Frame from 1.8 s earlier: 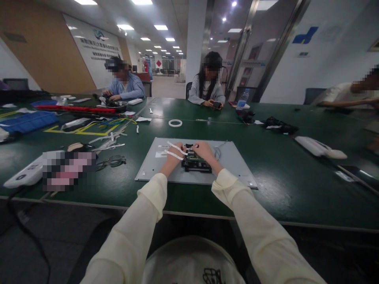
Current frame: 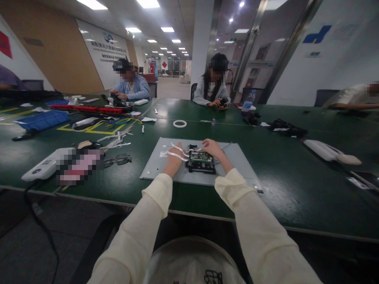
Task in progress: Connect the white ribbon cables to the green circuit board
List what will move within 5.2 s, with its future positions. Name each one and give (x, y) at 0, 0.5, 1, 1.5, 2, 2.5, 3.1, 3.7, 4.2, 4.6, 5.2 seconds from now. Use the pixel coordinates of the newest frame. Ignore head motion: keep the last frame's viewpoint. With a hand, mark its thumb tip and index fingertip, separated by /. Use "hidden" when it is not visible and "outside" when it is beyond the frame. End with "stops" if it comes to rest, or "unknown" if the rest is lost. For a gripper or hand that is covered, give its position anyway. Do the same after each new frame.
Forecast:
white ribbon strip: (180, 149) (178, 148) (188, 144) (198, 154) (199, 158) (194, 161) (191, 163) stops
white ribbon strip: (177, 156) (176, 157) (174, 155) (169, 153) (167, 150) (167, 150) (167, 152) stops
left hand: (184, 151)/(180, 146) (183, 147)/(183, 146) (183, 144)/(181, 144) (196, 150)/(194, 152) (194, 153)/(191, 154) (194, 156)/(192, 156) (189, 158)/(188, 159) stops
right hand: (203, 149)/(202, 144) (190, 149)/(190, 154) (196, 150)/(199, 157) (204, 160)/(204, 167) (204, 168)/(199, 149) (201, 169)/(198, 169) (200, 174)/(195, 174) (198, 175)/(193, 174) (197, 177)/(194, 176) (198, 174)/(194, 173) (196, 175)/(195, 176)

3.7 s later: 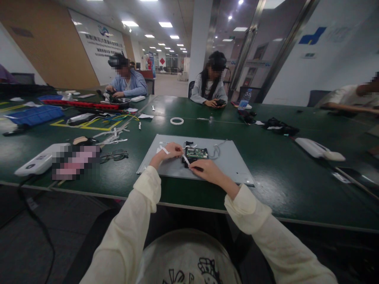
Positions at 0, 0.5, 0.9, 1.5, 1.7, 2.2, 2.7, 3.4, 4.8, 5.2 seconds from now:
white ribbon strip: (163, 148) (165, 149) (165, 150) (166, 150) (166, 150) (167, 151) (195, 150) (210, 162) stops
left hand: (184, 155)/(182, 156) (184, 156)/(183, 156) (184, 156)/(183, 156) (183, 156)/(183, 155) (183, 155)/(183, 153) (181, 148)/(183, 147) (201, 138)/(201, 136) (209, 157)/(208, 165) (203, 170)/(200, 172) (198, 173)/(198, 174)
right hand: (193, 170)/(188, 169) (192, 172)/(189, 171) (193, 169)/(189, 169) (192, 171)/(190, 172) (193, 169)/(192, 171) (194, 165)/(193, 167) (202, 152)/(200, 157) (215, 159)/(217, 162) (213, 164)/(213, 161) (217, 161)/(217, 157)

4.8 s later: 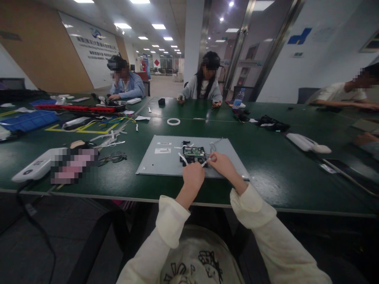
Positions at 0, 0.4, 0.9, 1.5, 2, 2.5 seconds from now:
grey metal display panel: (191, 156) (191, 156) (192, 157) (208, 154) (234, 148) (258, 149)
green circuit board in black frame: (194, 155) (194, 155) (191, 153) (201, 149) (225, 144) (251, 146)
left hand: (200, 167)/(197, 169) (196, 170)/(196, 172) (177, 142)/(176, 145) (169, 144)/(168, 147) (173, 148)/(172, 151) (173, 148)/(172, 151)
right hand: (209, 161)/(210, 159) (213, 158)/(214, 154) (196, 178)/(189, 164) (200, 164)/(198, 154) (218, 150)/(221, 144) (239, 147)/(244, 146)

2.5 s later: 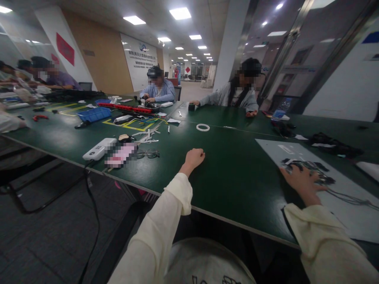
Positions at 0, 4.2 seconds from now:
grey metal display panel: (314, 175) (305, 170)
green circuit board in black frame: (306, 170) (260, 154)
right hand: (283, 167)/(290, 166) (264, 155)/(264, 149)

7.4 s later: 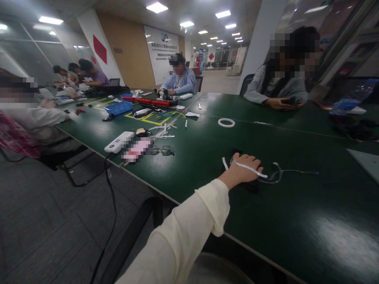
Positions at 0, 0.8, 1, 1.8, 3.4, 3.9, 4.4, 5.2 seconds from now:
green circuit board in black frame: (246, 172) (246, 171) (246, 170) (252, 169) (248, 171) (248, 173) (248, 172) (253, 168)
white ribbon strip: hidden hidden hidden (250, 159) (233, 158) (233, 162) (232, 160) (234, 157)
white ribbon strip: (250, 169) (250, 168) (250, 168) (248, 167) (227, 165) stops
left hand: (264, 168)/(259, 164) (264, 168)/(259, 164) (263, 168)/(259, 164) (263, 170)/(259, 167) (252, 186)/(253, 158) (247, 191)/(252, 160) (245, 190)/(251, 161) (249, 186)/(252, 151)

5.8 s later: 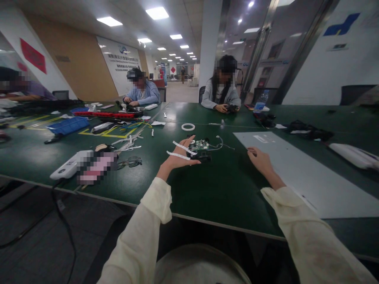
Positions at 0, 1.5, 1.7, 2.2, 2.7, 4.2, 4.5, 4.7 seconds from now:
grey metal display panel: (290, 168) (216, 166) (213, 166) (206, 166) stops
green circuit board in black frame: (200, 149) (205, 154) (208, 158) (211, 162) stops
white ribbon strip: (184, 148) (192, 152) (196, 155) (199, 159) stops
white ribbon strip: (178, 155) (186, 158) (188, 161) (193, 165) stops
left hand: (200, 163)/(195, 136) (205, 167)/(203, 144) (207, 171)/(206, 148) (211, 174)/(211, 154) (209, 172)/(209, 154) (208, 169)/(207, 154) unknown
right hand: (249, 152)/(247, 149) (203, 194)/(195, 188) (202, 199)/(194, 193) (202, 200)/(196, 196) (202, 199)/(196, 197) unknown

